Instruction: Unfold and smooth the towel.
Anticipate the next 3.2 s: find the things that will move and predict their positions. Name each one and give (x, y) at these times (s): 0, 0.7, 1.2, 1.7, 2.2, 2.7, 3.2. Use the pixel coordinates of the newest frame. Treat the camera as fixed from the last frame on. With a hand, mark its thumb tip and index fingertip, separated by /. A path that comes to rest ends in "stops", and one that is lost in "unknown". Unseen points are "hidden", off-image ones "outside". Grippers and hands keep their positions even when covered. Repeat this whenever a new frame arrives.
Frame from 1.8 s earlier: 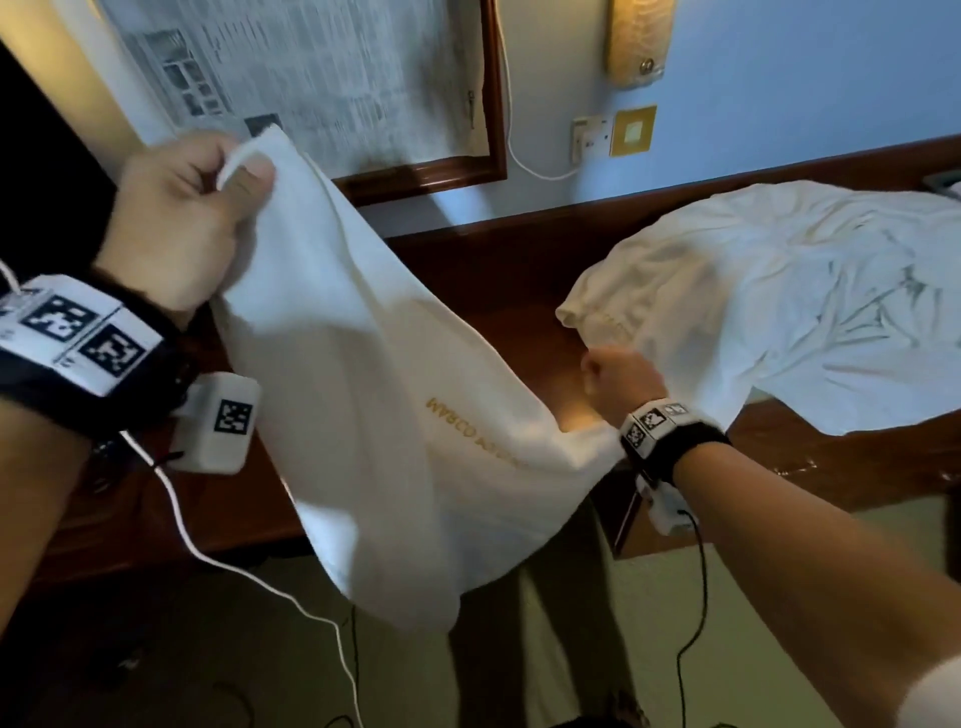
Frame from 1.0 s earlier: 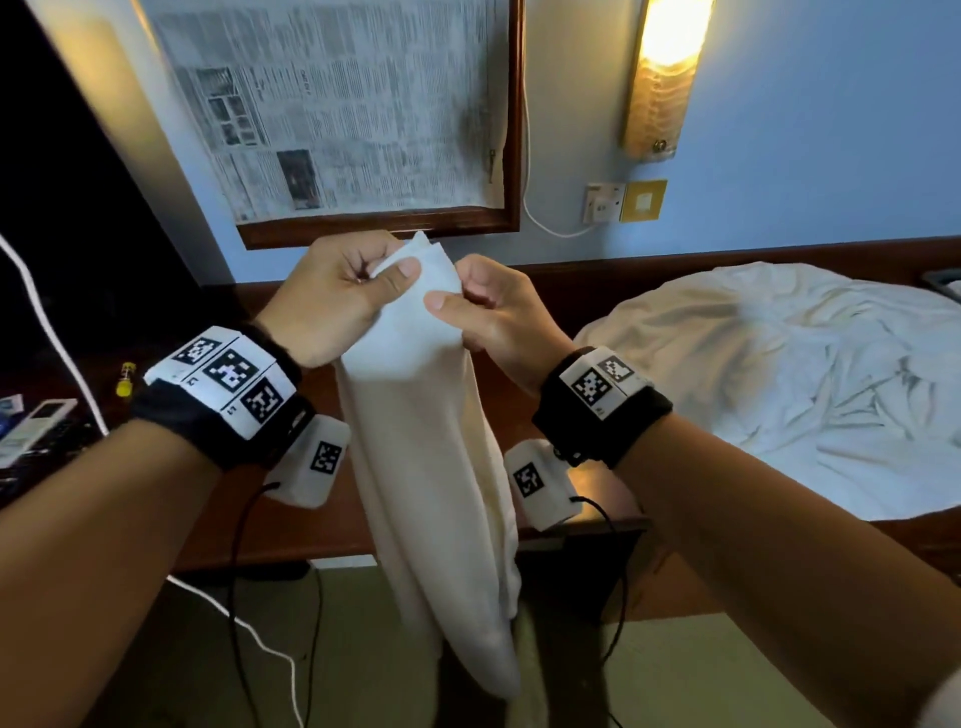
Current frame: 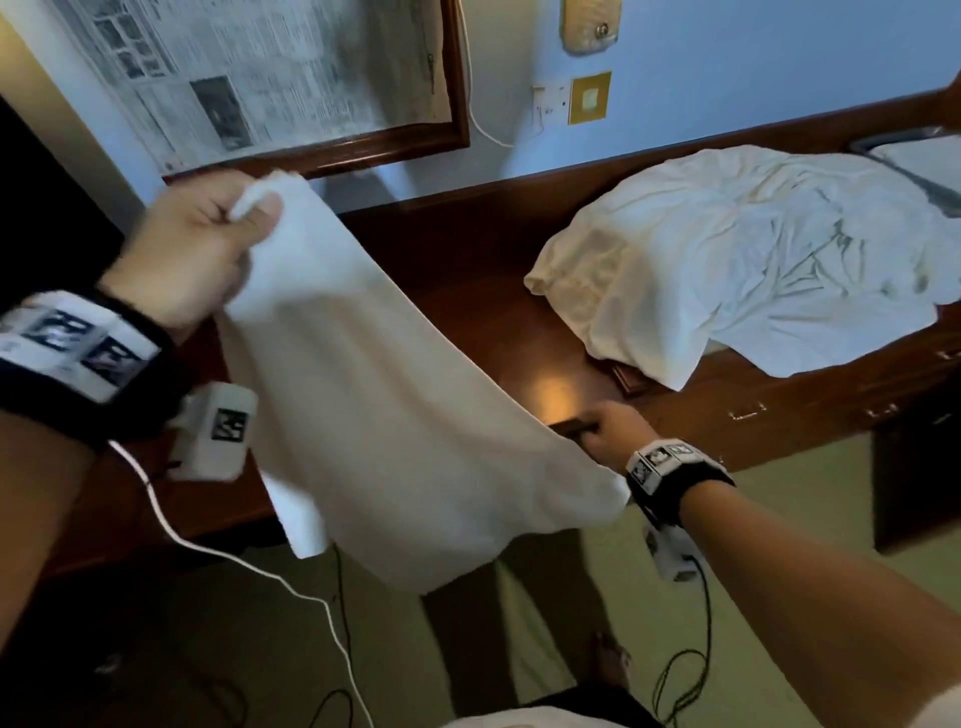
white hotel towel with gold lettering: (393, 413) (350, 488) (439, 378) (493, 300) (485, 356) (476, 313) (457, 374)
left hand: (297, 183)/(279, 230) (307, 239)/(328, 269) (385, 261)/(391, 273) (416, 268)/(414, 289) (457, 171)/(463, 177) (400, 323)/(382, 355) (272, 391)/(279, 391)
right hand: (585, 434)/(579, 428) (303, 238)/(321, 252) outside/(405, 33) outside (472, 212)/(476, 210) (476, 73)/(484, 86) (555, 181)/(550, 187)

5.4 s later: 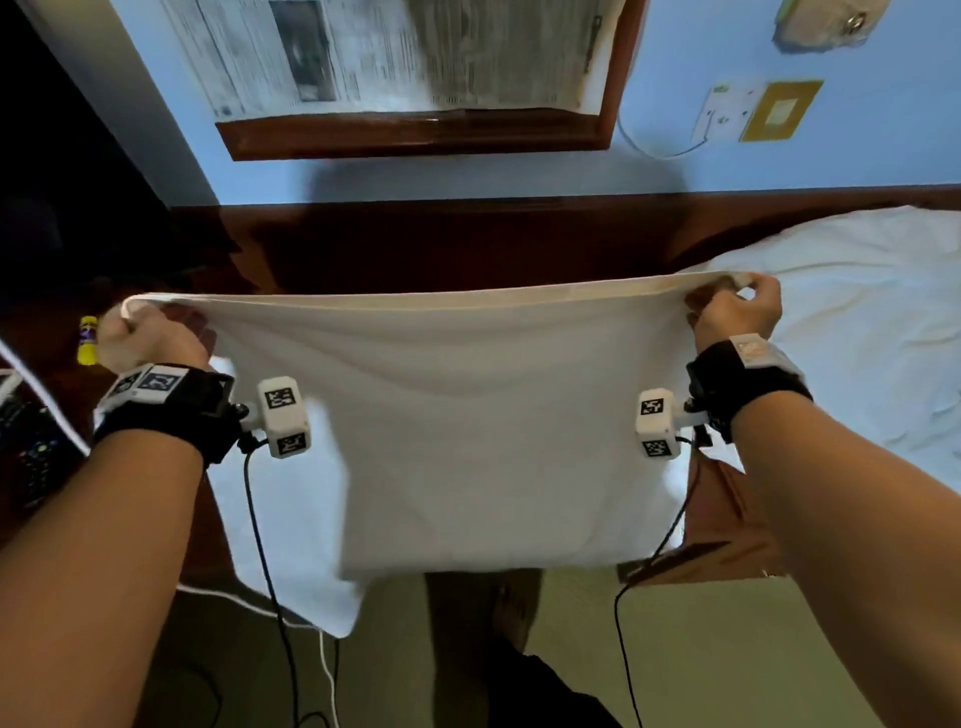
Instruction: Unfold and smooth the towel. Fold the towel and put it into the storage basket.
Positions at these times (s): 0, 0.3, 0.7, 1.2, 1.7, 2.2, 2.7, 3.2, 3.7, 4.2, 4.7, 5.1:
white hotel towel with gold lettering: (451, 443) (459, 407) (456, 422) (450, 411) (448, 401) (448, 393) (449, 385) (445, 401) (442, 399) (436, 397) stops
left hand: (131, 305)/(139, 296) (273, 261)/(263, 261) (377, 425)/(353, 396) (380, 464)/(358, 429) (367, 467)/(347, 429) (382, 435)/(356, 401) (381, 453)/(356, 421) (399, 515)/(377, 482) (402, 513)/(376, 480) (399, 511)/(374, 478) (372, 520)/(349, 486) (372, 522)/(349, 485)
right hand: (726, 283)/(730, 273) (626, 265)/(638, 257) (557, 408)/(569, 381) (554, 448)/(570, 418) (550, 446)/(567, 416) (548, 421)/(567, 391) (554, 429)/(572, 400) (653, 487)/(663, 475) (664, 454)/(666, 460) (654, 547)/(666, 531) (565, 497)/(585, 485) (525, 458)/(524, 456)

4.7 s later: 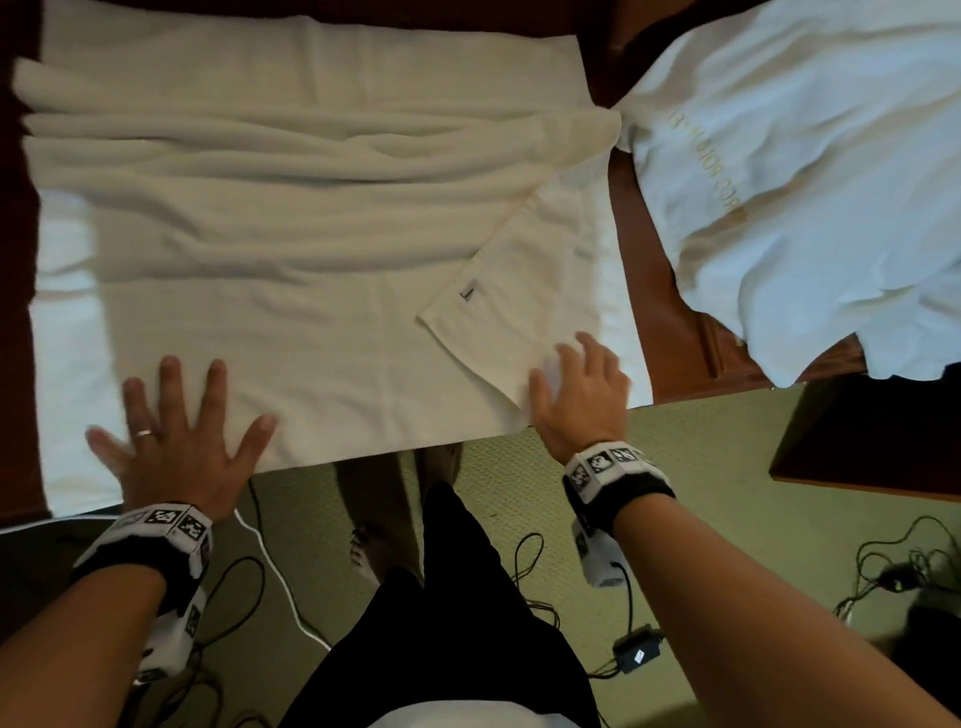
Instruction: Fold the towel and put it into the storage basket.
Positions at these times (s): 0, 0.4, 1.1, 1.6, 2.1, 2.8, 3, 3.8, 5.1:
white hotel towel with gold lettering: (333, 233) (336, 234) (344, 240) (362, 250) (365, 281) (367, 223) (357, 216) (358, 252) (376, 282)
left hand: (263, 419)/(217, 369) (265, 420)/(216, 367) (276, 446)/(210, 373) (161, 554)/(188, 476) (78, 477)/(89, 501) (106, 242)/(115, 211) (237, 311)/(202, 262) (316, 356)/(263, 298) (245, 324)/(209, 311)
right hand: (535, 371)/(556, 352) (483, 322)/(479, 319) (574, 448)/(583, 368) (592, 428)/(566, 398) (633, 385)/(625, 388) (578, 199)/(569, 177) (516, 255)/(532, 212) (513, 288)/(526, 241) (511, 303)/(513, 287)

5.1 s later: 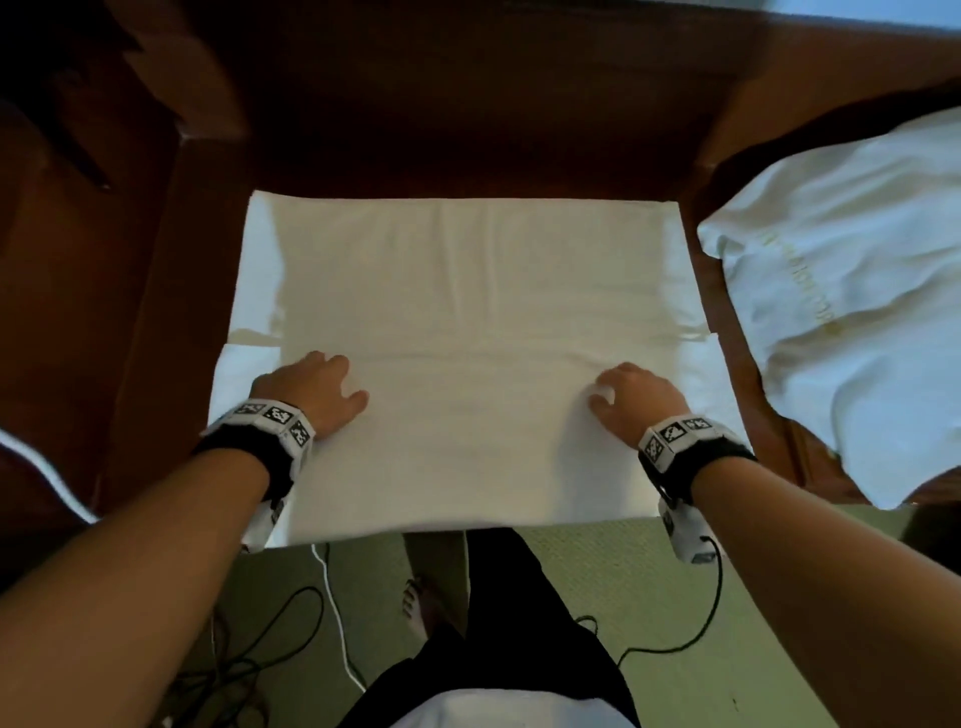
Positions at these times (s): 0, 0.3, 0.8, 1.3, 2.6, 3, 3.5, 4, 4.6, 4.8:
white hotel towel with gold lettering: (473, 360) (473, 360) (472, 359) (478, 341) (465, 386) (467, 387) (470, 395) (457, 404) (446, 402) (433, 402)
left hand: (369, 390)/(341, 375) (365, 274)/(350, 255) (350, 239)/(352, 216) (355, 213)/(335, 189) (346, 482)/(356, 432) (336, 492)/(339, 428) (266, 480)/(276, 433) (333, 455)/(299, 397) (435, 434)/(406, 379) (434, 433)/(405, 380)
right hand: (594, 393)/(597, 377) (604, 271)/(599, 258) (616, 234)/(604, 206) (648, 206)/(656, 204) (702, 483)/(672, 431) (717, 490)/(693, 439) (568, 501)/(555, 463) (500, 483)/(512, 418) (659, 424)/(686, 386) (684, 426)/(705, 397)

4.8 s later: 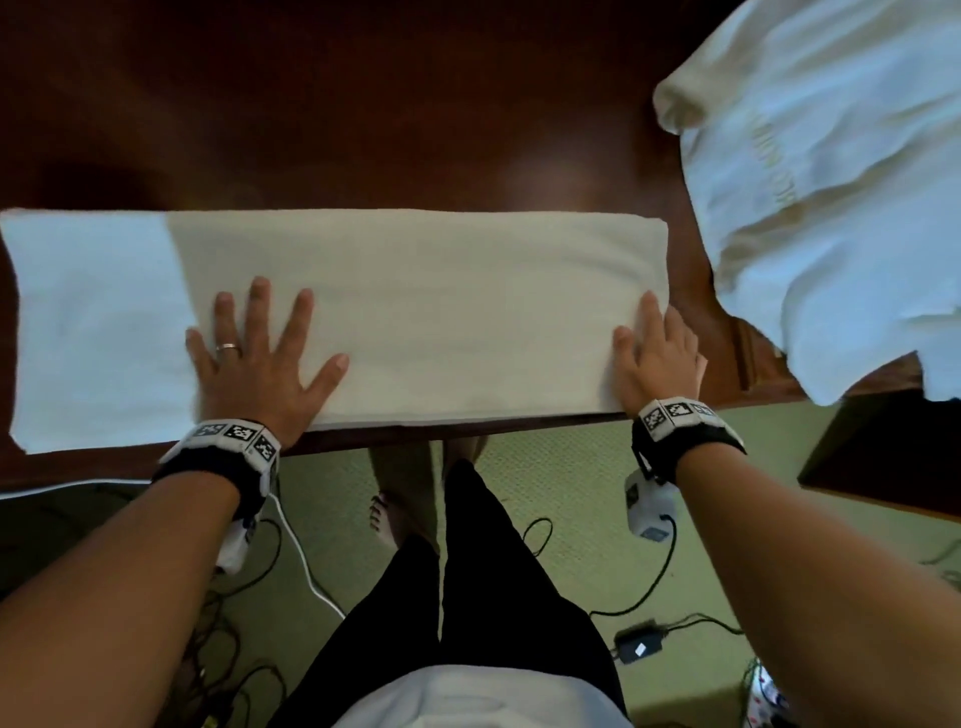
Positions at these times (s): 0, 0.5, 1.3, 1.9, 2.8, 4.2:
white hotel towel with gold lettering: (342, 320) (362, 322) (590, 125) (531, 231) (504, 254) (505, 270)
left hand: (337, 355)/(298, 294) (343, 352)/(305, 299) (410, 375)/(396, 368) (381, 341)/(417, 279) (355, 357)/(378, 327) (494, 214)/(473, 132)
right hand: (626, 329)/(650, 296) (628, 330)/(644, 333) outside (536, 355)/(518, 322) (525, 434)/(531, 397) (543, 250)/(576, 202)

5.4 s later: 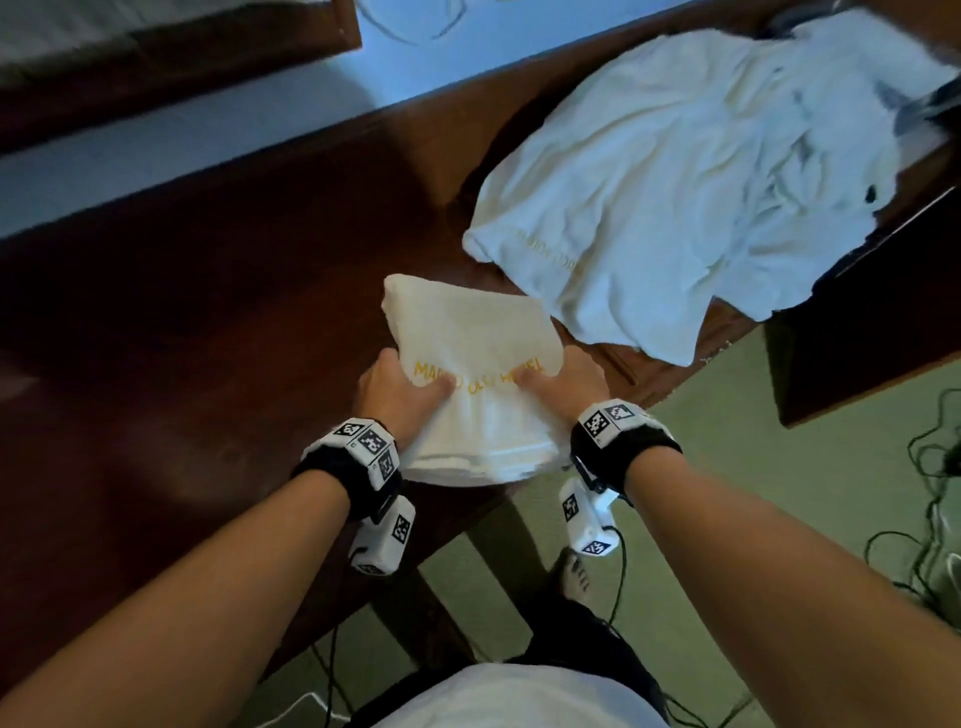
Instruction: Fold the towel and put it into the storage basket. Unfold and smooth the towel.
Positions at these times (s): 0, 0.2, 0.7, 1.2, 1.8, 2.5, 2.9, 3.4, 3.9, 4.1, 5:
white hotel towel with gold lettering: (475, 375) (571, 297) outside outside outside (936, 7) (872, 45) (882, 32) (880, 39) stops
left hand: (453, 376)/(415, 372) (552, 297)/(512, 288) outside/(920, 172) outside outside (942, 19)/(926, 18) (885, 69)/(865, 74) (868, 36)/(834, 11) (854, 57)/(819, 33) (858, 35)/(829, 31) (714, 91)/(685, 98)
right hand: (515, 365)/(542, 363) (623, 292)/(650, 294) outside outside outside outside (923, 42)/(919, 36) (893, 58)/(898, 45) (902, 76)/(898, 56) (908, 73)/(906, 59) (777, 88)/(758, 91)

